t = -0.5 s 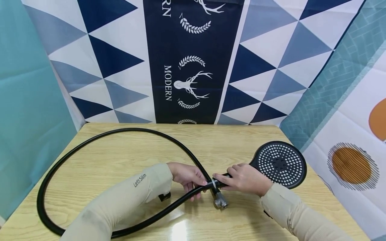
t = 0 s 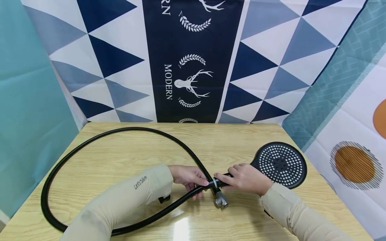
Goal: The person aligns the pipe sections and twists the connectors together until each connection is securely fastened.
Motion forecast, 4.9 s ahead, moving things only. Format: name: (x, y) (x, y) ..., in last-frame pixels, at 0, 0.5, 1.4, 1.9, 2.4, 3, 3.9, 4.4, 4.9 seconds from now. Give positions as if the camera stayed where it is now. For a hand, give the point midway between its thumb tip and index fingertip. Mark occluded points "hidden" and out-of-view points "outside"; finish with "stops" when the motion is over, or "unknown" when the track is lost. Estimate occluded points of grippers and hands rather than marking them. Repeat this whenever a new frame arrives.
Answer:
black round shower head: (273, 166) (273, 167) (271, 164) (270, 165) (266, 164) (267, 161) (266, 161) (270, 162) (271, 161)

